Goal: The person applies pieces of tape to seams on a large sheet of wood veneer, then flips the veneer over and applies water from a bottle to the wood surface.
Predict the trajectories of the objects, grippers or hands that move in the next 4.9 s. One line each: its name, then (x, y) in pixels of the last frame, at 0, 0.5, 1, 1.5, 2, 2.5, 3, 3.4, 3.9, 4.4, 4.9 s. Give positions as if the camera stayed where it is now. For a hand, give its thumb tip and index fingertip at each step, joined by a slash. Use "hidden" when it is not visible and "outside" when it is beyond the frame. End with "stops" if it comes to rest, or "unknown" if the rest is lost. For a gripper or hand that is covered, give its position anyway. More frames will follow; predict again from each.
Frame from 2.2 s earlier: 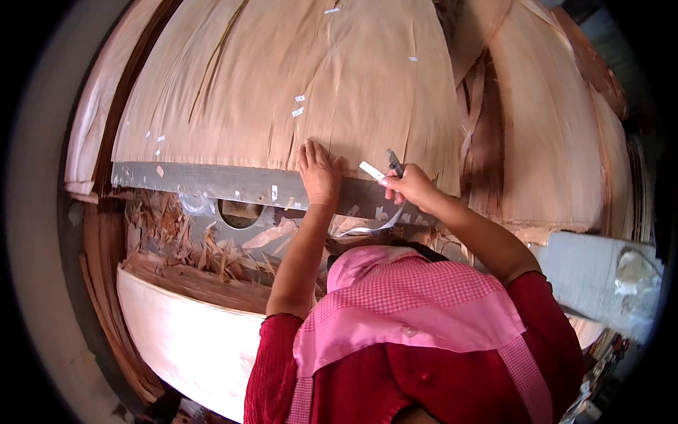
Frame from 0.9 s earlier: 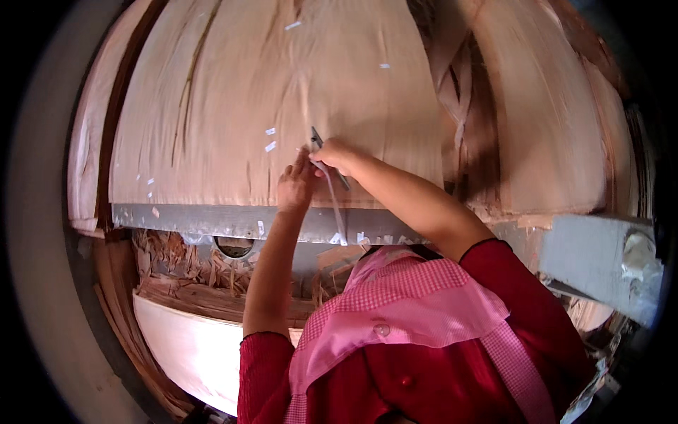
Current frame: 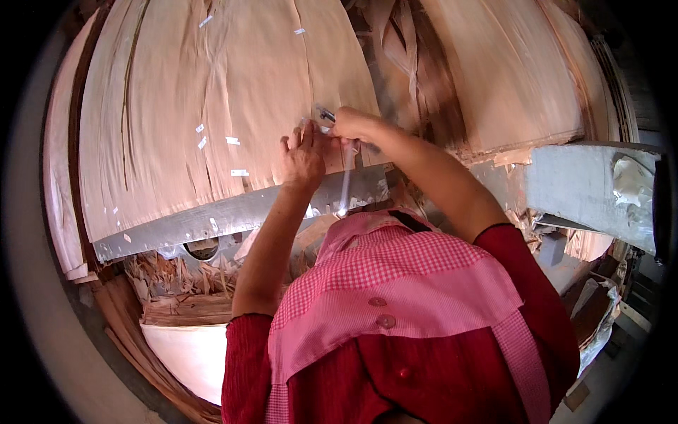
black utility knife: (333, 118) (424, 127) (336, 137) (375, 137) (375, 133) (370, 139) (371, 141) (373, 139) (386, 140) (378, 159) (372, 158)
long white tape strip: (349, 164) (420, 155) (334, 157) (355, 159) (369, 155) (362, 158) (363, 158) (363, 157) (373, 156) (366, 169) (367, 172)
left hand: (318, 151)/(316, 127) (355, 177)/(357, 157) (316, 181)/(310, 164) (330, 154)/(334, 141) (350, 156)/(355, 145) (349, 157)/(359, 148) (351, 156)/(357, 148) (352, 155)/(363, 141) (355, 153)/(366, 139) (345, 147)/(346, 133) (350, 146)/(344, 132)
right hand: (328, 131)/(337, 136) (410, 143)/(411, 145) (339, 157)/(346, 160) (367, 158)/(373, 162) (367, 145)/(374, 151) (369, 153)/(376, 157) (370, 153)/(376, 153) (371, 153)/(381, 152) (380, 154)/(389, 157) (372, 167)/(371, 162) (367, 163)/(373, 163)

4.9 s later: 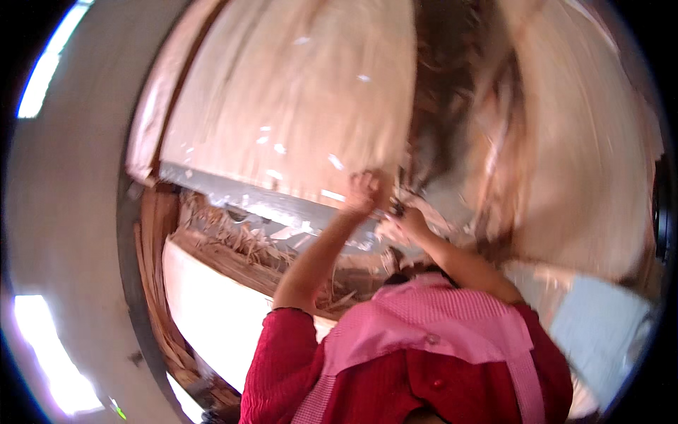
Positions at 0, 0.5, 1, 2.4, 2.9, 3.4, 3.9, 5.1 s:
black utility knife: (396, 209) (414, 211) (406, 204) (484, 15) outside outside outside outside
long white tape strip: (386, 218) (407, 241) (402, 207) (478, 9) outside outside outside outside
left hand: (382, 189)/(383, 175) (389, 185)/(384, 159) (390, 188)/(389, 166) (393, 5)/outside outside outside outside outside
right hand: (388, 211)/(396, 214) (401, 216)/(404, 225) (394, 220)/(398, 218) (480, 20)/(479, 26) outside outside outside outside

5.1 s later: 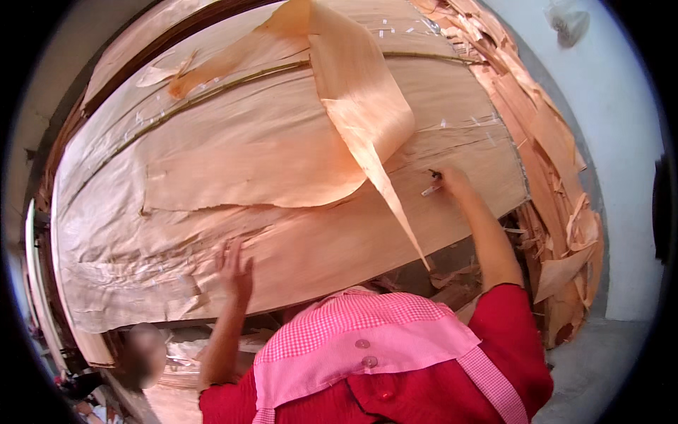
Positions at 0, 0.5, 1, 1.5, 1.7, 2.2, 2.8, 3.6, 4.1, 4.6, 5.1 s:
black utility knife: (436, 175) (432, 124) (309, 162) (283, 149) (276, 107) outside (325, 209) (432, 125) (478, 163) (458, 145) (317, 199)
long white tape strip: (432, 190) (464, 203) stops
long loose wood veneer strip: (328, 148) (330, 126) (209, 146) (175, 149) (172, 157) (188, 135) (246, 193) (297, 146) (307, 172) (288, 202) (287, 207)
left hand: (260, 258)/(247, 237) (246, 166)/(247, 162) (99, 270)/(95, 273) (152, 246)/(136, 225) (142, 255)/(131, 236) (127, 203)/(128, 188) (108, 262)/(103, 243) (160, 218)/(162, 211) (201, 259)/(207, 249) (243, 264)/(237, 252) (245, 255)/(235, 236)
right hand: (439, 175)/(441, 178) (421, 104)/(416, 109) (291, 147)/(287, 148) (271, 136)/(270, 125) (268, 89)/(269, 76) outside (308, 198)/(312, 184) (421, 103)/(424, 97) (468, 147)/(467, 137) (439, 153)/(442, 145) (306, 198)/(301, 194)

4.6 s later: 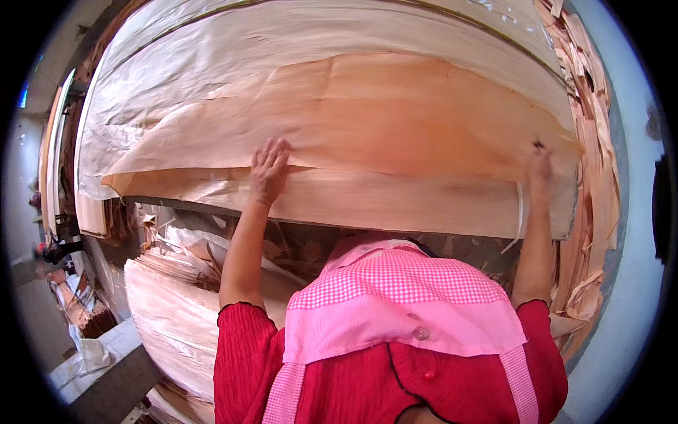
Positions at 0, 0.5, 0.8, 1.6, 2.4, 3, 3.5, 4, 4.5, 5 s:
black utility knife: (538, 152) (398, 131) (504, 144) (572, 170) (513, 132) (333, 117) (282, 153) (408, 162) (500, 169) (548, 172)
long loose wood veneer strip: (366, 119) (362, 124) (395, 132) (482, 155) (380, 124) (374, 137) stops
left hand: (289, 163)/(288, 149) (294, 155)/(293, 131) (290, 152)/(292, 131) (271, 147)/(260, 132) (320, 129)/(294, 112) (240, 123)/(241, 117) (252, 127)/(243, 115) (278, 124)/(266, 110) (312, 110)/(280, 109) (283, 121)/(257, 117)
right hand: (519, 148)/(524, 143) (385, 123)/(380, 118) (497, 133)/(495, 127) (573, 162)/(574, 158) (505, 130)/(506, 124) (320, 126)/(317, 121) (287, 158)/(282, 144) (398, 166)/(388, 152) (502, 170)/(490, 159) (555, 165)/(546, 156)

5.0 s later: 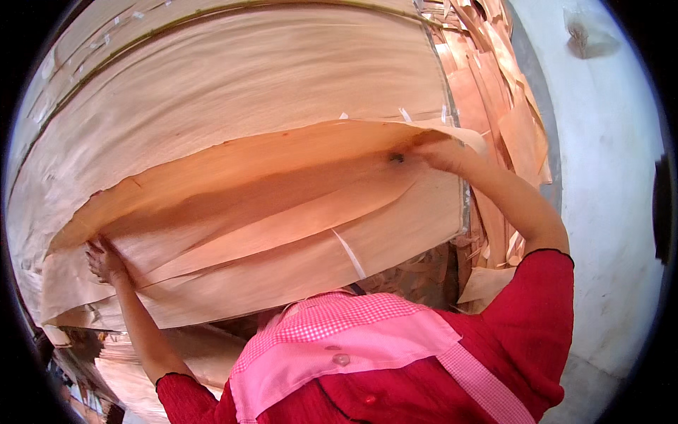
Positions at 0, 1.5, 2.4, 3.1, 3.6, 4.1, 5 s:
black utility knife: (408, 157) (106, 219) (238, 156) (415, 159) (297, 167) stops
long white tape strip: (350, 253) (350, 253) (350, 253) (350, 253) (350, 253) (350, 253) (298, 224)
long loose wood veneer strip: (260, 191) (260, 191) (260, 191) (260, 191) (237, 133) (226, 116) (150, 58)
left hand: (97, 244)/(82, 248) (108, 232)/(98, 245) (197, 195)/(159, 172) (191, 201)/(155, 180) (182, 200)/(174, 195) (218, 248)/(200, 215) (167, 170)/(162, 155)
right hand: (410, 151)/(392, 142) (108, 223)/(101, 220) (220, 169)/(220, 160) (412, 162)/(409, 146) (398, 118)/(400, 100) (522, 62)/(506, 61) (303, 212)/(315, 208)

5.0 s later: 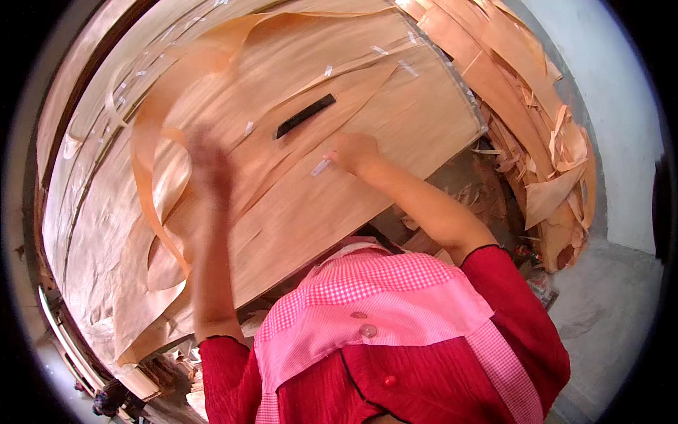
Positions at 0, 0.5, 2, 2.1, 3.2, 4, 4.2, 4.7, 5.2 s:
long white tape strip: (326, 162) (367, 163) (430, 118) (430, 118) (432, 108) (407, 101) (393, 73) (373, 108) (385, 112)
long loose wood veneer strip: (164, 101) (153, 80) stops
left hand: (208, 156)/(200, 144) (305, 177)/(305, 155) (389, 79)/(386, 69) (388, 82)/(386, 72) (400, 97)/(403, 80) (367, 91)/(367, 73) (366, 88)/(366, 72) (335, 101)/(333, 80) (344, 101)/(341, 81)
right hand: (328, 154)/(338, 149) (349, 163)/(350, 165) (401, 82)/(399, 89) (401, 83)/(399, 90) (413, 86)/(414, 92) (373, 80)/(374, 86) (390, 74)/(394, 75) (339, 87)/(341, 96) (365, 108)/(368, 117)

